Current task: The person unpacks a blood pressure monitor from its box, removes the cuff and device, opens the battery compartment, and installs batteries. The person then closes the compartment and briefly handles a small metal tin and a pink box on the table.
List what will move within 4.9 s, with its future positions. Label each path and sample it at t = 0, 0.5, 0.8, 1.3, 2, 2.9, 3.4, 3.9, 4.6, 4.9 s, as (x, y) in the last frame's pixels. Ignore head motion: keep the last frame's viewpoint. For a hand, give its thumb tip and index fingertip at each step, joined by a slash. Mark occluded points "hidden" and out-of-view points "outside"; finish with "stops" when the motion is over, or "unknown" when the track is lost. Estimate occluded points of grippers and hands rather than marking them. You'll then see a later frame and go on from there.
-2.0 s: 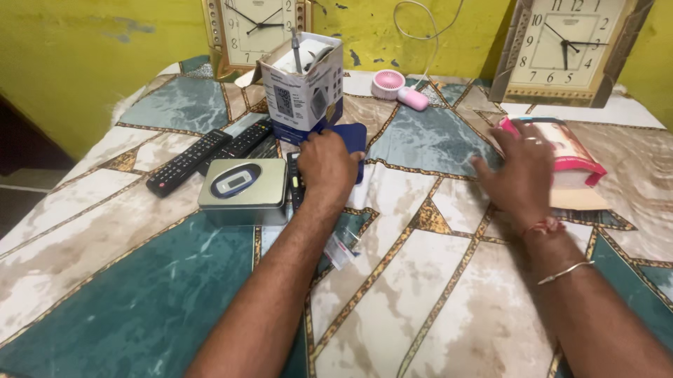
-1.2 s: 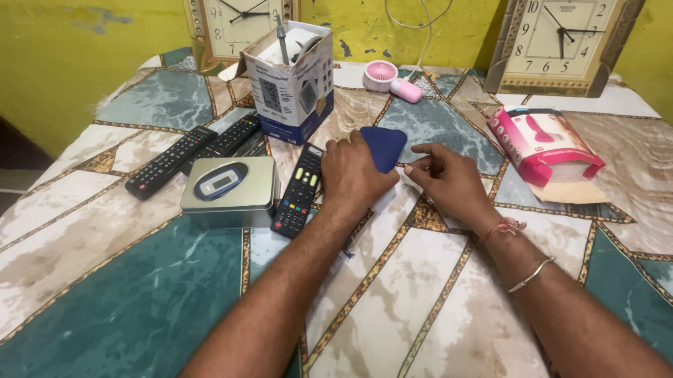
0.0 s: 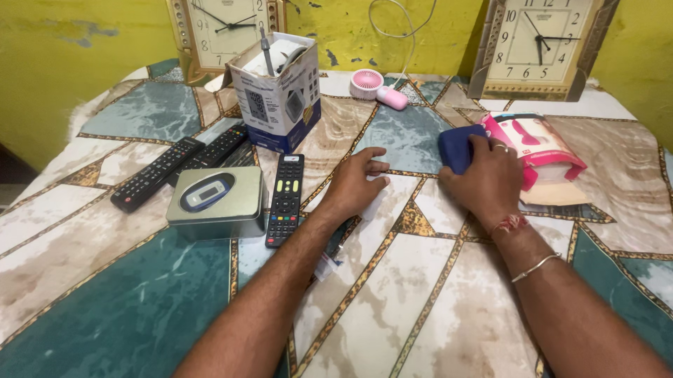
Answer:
white and blue blood pressure monitor box: (277, 92) (277, 92) (277, 92) (272, 77) (301, 72) (306, 84) (308, 86) (313, 91) (311, 94) (316, 94)
left hand: (386, 182)/(383, 153) (364, 152)/(357, 127) (301, 109)/(270, 88) (298, 103)/(223, 84) (314, 112)/(260, 68) (310, 116)/(271, 57) (318, 124)/(272, 60) (317, 140)/(281, 50) (312, 132)/(281, 56) (313, 136)/(285, 57)
right hand: (444, 170)/(475, 136) (416, 170)/(428, 135) (385, 183)/(393, 145) (353, 184)/(361, 142) (334, 57)/(330, 37) (331, 91)/(312, 61) (329, 103)/(314, 68) (337, 107)/(314, 76) (332, 109)/(317, 72) (332, 97)/(319, 76)

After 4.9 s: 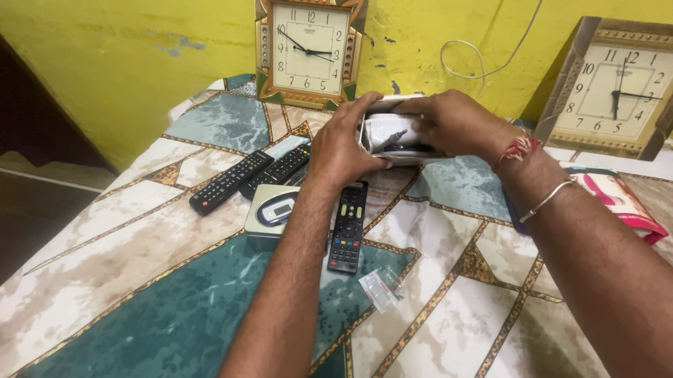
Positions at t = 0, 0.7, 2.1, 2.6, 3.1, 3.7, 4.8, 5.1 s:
white and blue blood pressure monitor box: (395, 129) (393, 130) (361, 128) (356, 118) (326, 119) (328, 96) (309, 109) (309, 109)
white packaging tray: hidden hidden (446, 80) (440, 128) (421, 134) (399, 158) (425, 155) (401, 149)
grey arm cuff with tube: hidden hidden (449, 118) (417, 186) (434, 210) stops
left hand: (386, 168)/(375, 93) (376, 161)/(372, 90) (340, 171)/(324, 106) (338, 156)/(314, 100) (313, 156)/(287, 97) (317, 117)/(302, 127) (422, 152)/(412, 121) (435, 181)/(448, 164)
right hand: (410, 134)/(399, 112) (414, 145)/(402, 112) (496, 101)/(490, 60) (445, 158)/(451, 140) (443, 167)/(446, 148) (419, 180)/(404, 158) (483, 139)/(503, 149) (470, 146)/(480, 145)

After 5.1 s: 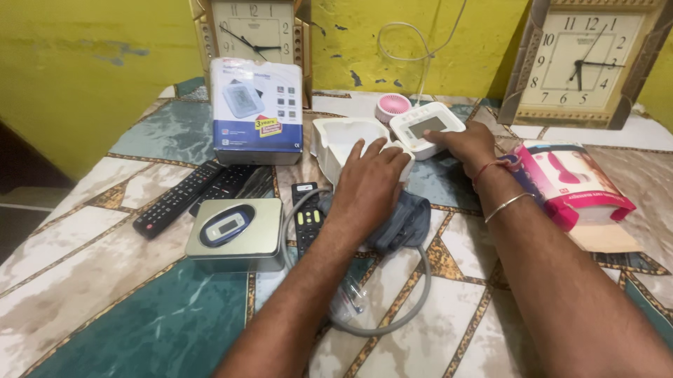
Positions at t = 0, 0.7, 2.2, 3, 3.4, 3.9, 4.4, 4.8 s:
white packaging tray: (352, 147) (357, 157) (357, 157) (350, 125) (352, 150) (346, 152) stops
grey arm cuff with tube: (400, 220) (400, 220) (375, 234) (436, 125) (414, 161) stops
white blood pressure monitor: (427, 129) (480, 189) (465, 261) stops
small clear plastic packet: (351, 297) (351, 297) (351, 297) (351, 297) (351, 297) (369, 300) (458, 185) (450, 177)
left hand: (391, 177)/(403, 158) (452, 213)/(440, 184) (344, 183)/(340, 158) (330, 165)/(328, 144) (330, 185)/(331, 158) (337, 186)/(332, 157) (382, 201)/(386, 183) (387, 207)/(393, 190)
right hand: (430, 135)/(441, 131) (482, 188)/(468, 179) (381, 213)/(409, 192) (444, 127)/(463, 132) (420, 155)/(446, 132) (379, 315)/(373, 276) (473, 188)/(471, 183) (457, 171)/(464, 166)

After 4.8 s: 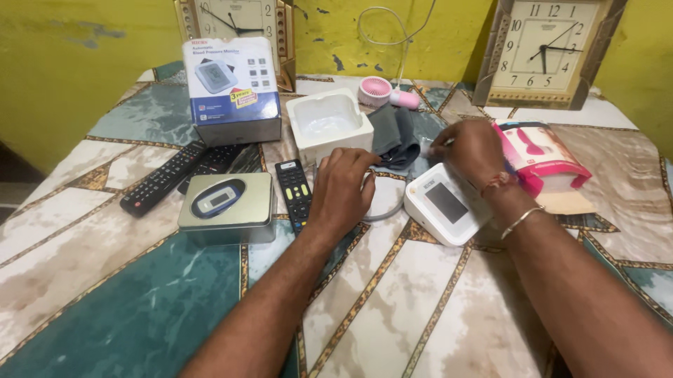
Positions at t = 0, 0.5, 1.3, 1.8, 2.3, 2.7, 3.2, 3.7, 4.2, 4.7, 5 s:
white blood pressure monitor: (446, 204) (447, 208) (474, 198) (448, 207) (449, 206) (448, 206) (446, 204) (448, 205) (455, 207) (451, 208) (450, 208)
white battery cover: hidden hidden (453, 180) (430, 198) stops
left hand: (372, 177)/(377, 159) (371, 175)/(373, 158) (426, 193)/(407, 164) (433, 203)/(405, 157) (431, 203)/(407, 156) (430, 201)/(406, 156) (428, 190)/(403, 157) (436, 208)/(403, 153) (431, 213)/(413, 150) (424, 220)/(424, 164) (424, 219)/(424, 162)
right hand: (436, 144)/(442, 139) (445, 185)/(460, 166) (509, 173)/(456, 158) (464, 190)/(448, 175) (464, 189)/(449, 175) (464, 189)/(450, 174) (464, 186)/(446, 174) (463, 187)/(448, 173) (467, 188)/(453, 179) (462, 189)/(455, 175) (462, 191)/(455, 175)

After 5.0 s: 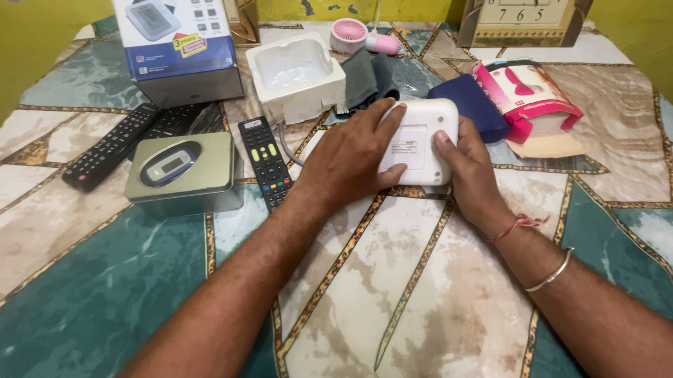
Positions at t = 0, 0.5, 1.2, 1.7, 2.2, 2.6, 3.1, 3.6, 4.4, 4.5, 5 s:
white blood pressure monitor: (417, 142) (409, 155) (448, 129) (451, 129) (443, 127) (440, 124) (437, 125) (439, 124) (445, 124) (443, 126) (430, 121)
white battery cover: (409, 144) (403, 121) (385, 158) (397, 167) hidden hidden hidden hidden hidden hidden hidden
blue battery: hidden hidden (440, 119) (441, 123) (436, 122) (433, 120) (432, 121) (436, 121) (441, 127) (441, 128) (431, 137)
yellow and black battery: hidden (402, 154) (440, 127) (441, 131) (437, 131) (434, 129) (434, 129) (435, 130) hidden hidden hidden
red battery: hidden (401, 164) (438, 136) (440, 141) (438, 139) (435, 138) (435, 137) (436, 138) hidden hidden hidden
red battery: hidden (399, 172) (438, 144) (440, 149) (438, 147) (435, 145) (435, 144) (436, 146) hidden hidden hidden
left hand: (401, 168)/(399, 103) (395, 142)/(394, 95) (380, 149)/(382, 136) (406, 127)/(400, 98) (430, 169)/(401, 86) (434, 168)/(406, 85) (434, 166)/(404, 84) (437, 168)/(409, 83) (440, 159)/(425, 82) (438, 165)/(421, 85) (434, 162)/(399, 86)
right hand: (442, 135)/(434, 119) (434, 137)/(419, 128) (490, 114)/(468, 99) (491, 114)/(469, 98) (480, 110)/(460, 98) (485, 113)/(489, 99) (466, 132)/(453, 118) (449, 128)/(451, 122) (442, 128)/(455, 117) (448, 133)/(449, 118) (448, 143)/(435, 128)

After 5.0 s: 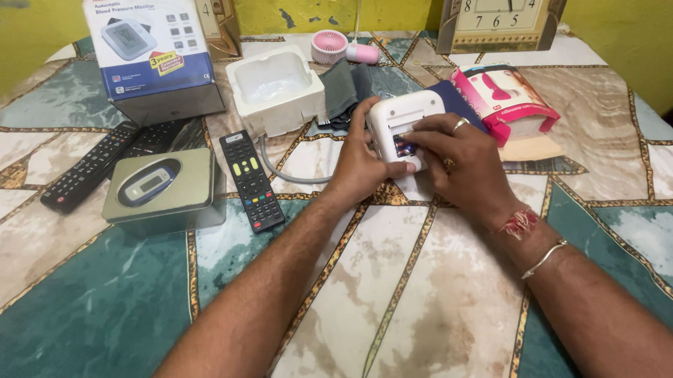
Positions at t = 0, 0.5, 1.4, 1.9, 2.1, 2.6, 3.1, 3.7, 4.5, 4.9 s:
yellow and black battery: hidden (408, 134) (414, 142) (406, 139) (403, 133) (409, 132) (431, 129) hidden hidden hidden
right hand: (425, 152)/(410, 139) (448, 123)/(446, 107) (409, 144)/(426, 137) (414, 144)/(427, 137) (414, 146)/(421, 130) (432, 128)/(428, 129) (442, 128)/(451, 125) (417, 135)/(450, 150) (419, 160)/(426, 148) (426, 159)/(413, 150)

